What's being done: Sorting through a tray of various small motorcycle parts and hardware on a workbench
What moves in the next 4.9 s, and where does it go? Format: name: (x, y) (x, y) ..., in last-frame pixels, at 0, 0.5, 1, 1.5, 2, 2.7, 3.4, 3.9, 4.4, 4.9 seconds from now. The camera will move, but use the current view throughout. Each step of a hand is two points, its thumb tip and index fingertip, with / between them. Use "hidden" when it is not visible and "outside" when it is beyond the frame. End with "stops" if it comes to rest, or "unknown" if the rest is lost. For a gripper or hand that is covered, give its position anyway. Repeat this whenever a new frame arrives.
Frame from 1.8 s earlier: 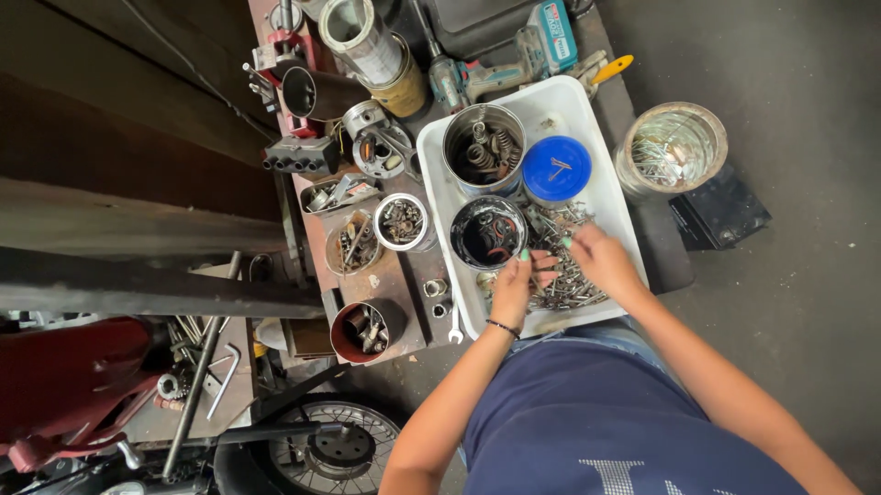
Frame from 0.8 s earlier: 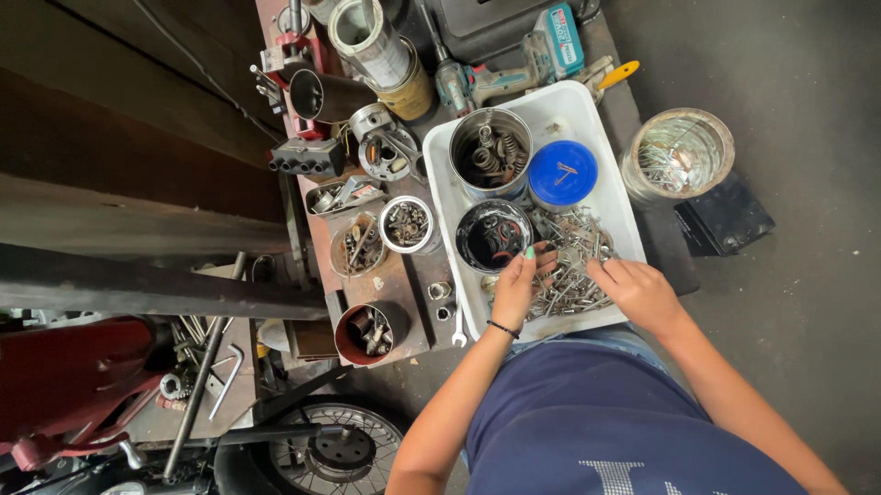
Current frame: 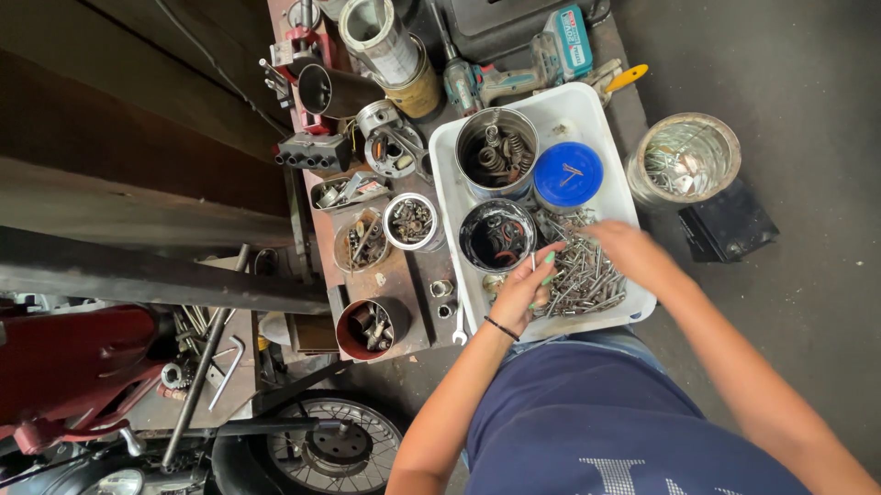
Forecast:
silver cylindrical metal fitting: hidden hidden hidden hidden hidden hidden hidden hidden (572, 261) (566, 279)
thin silver bolt: hidden (588, 219) (598, 239) (713, 157) hidden hidden hidden hidden hidden hidden
long thin metal pin: (533, 261) (528, 266) (537, 267) (530, 262) (524, 260) (528, 263) (508, 258) (555, 245) (607, 231) (614, 237)
left hand: (551, 257)/(561, 244) (542, 262)/(556, 258) (551, 263)/(566, 262) (542, 259)/(558, 253) (531, 256)/(551, 252) (536, 257)/(555, 255) (519, 255)/(520, 247) (566, 272)/(576, 261) (578, 270)/(584, 265) (581, 270)/(585, 299)
right hand: (603, 244)/(585, 230) (588, 237)/(588, 209) (606, 241)/(604, 219) (732, 170)/(730, 142) (591, 277)/(575, 240) (595, 261)/(594, 228) (551, 265)/(545, 254) (604, 251)/(601, 229) (600, 246)/(606, 222) (608, 252)/(611, 227)

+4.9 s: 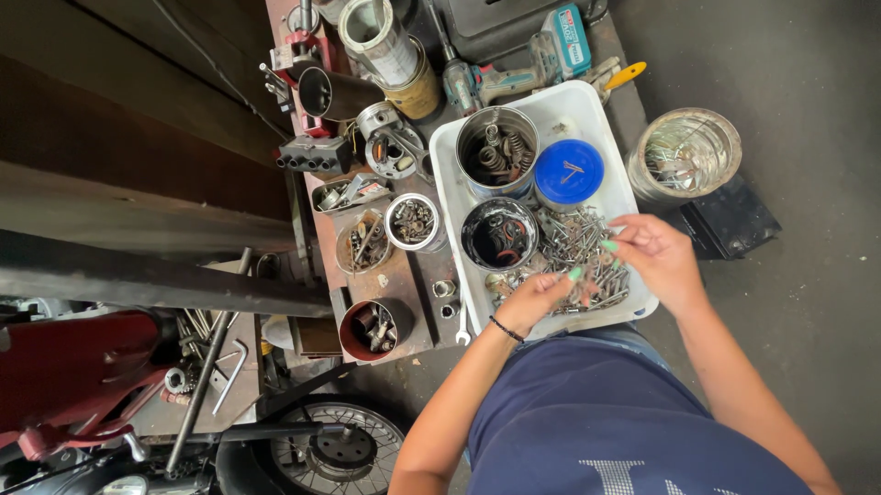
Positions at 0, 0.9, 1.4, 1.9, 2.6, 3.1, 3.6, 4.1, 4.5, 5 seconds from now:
silver cylindrical metal fitting: (567, 274) (581, 250) (587, 263) (578, 254) (577, 254) (591, 259) (573, 255) (588, 257) (584, 257) hidden
long thin metal pin: (615, 231) (637, 257) (635, 267) hidden hidden hidden hidden hidden hidden (555, 273)
left hand: (583, 264)/(587, 293) (572, 264)/(576, 244) (578, 269)/(580, 258) (576, 256)/(576, 234) (564, 250)/(561, 237) (585, 269)/(582, 253) (554, 247)/(561, 242) (588, 277)/(586, 246) (584, 267)/(590, 244) (519, 239)/(578, 246)
right hand: (609, 246)/(612, 221) (604, 252)/(598, 244) (602, 269)/(594, 260) (588, 270)/(575, 263) (583, 274)/(581, 248) (586, 271)/(600, 254) (588, 275)/(587, 252) (584, 280)/(594, 242) (588, 269)/(589, 254) (690, 185)/(689, 160)

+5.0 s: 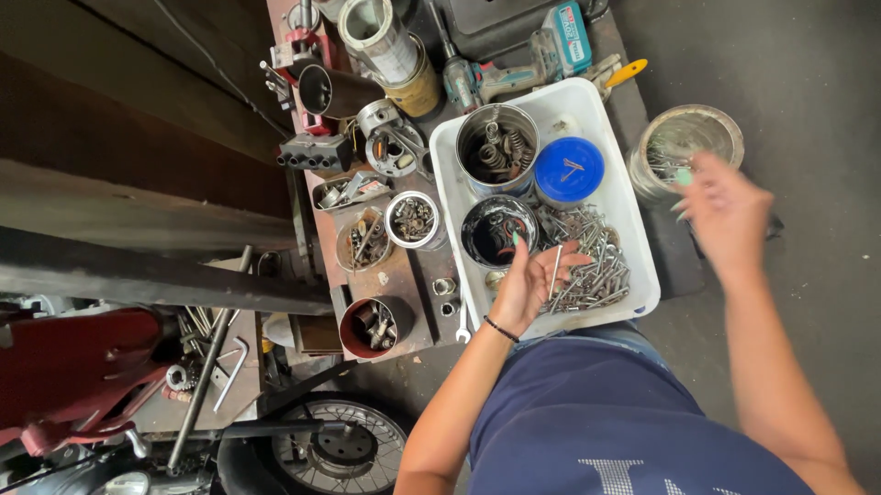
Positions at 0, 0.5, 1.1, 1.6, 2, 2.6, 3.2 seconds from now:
long thin metal pin: (555, 271) (553, 253) (567, 231) hidden hidden hidden hidden
thin silver bolt: hidden hidden hidden hidden (545, 268) (666, 175) (681, 168)
left hand: (519, 237)/(578, 244) (538, 217)/(588, 237) (528, 208)/(576, 207) (512, 270)/(522, 266) (506, 276)/(517, 272) (540, 297)/(544, 289) (566, 273)/(575, 266)
right hand: (691, 183)/(690, 158) (559, 266)/(555, 249) (567, 244)/(570, 225) (562, 280)/(538, 277) (561, 273)/(549, 269) (693, 184)/(687, 174) (684, 177)/(683, 152)

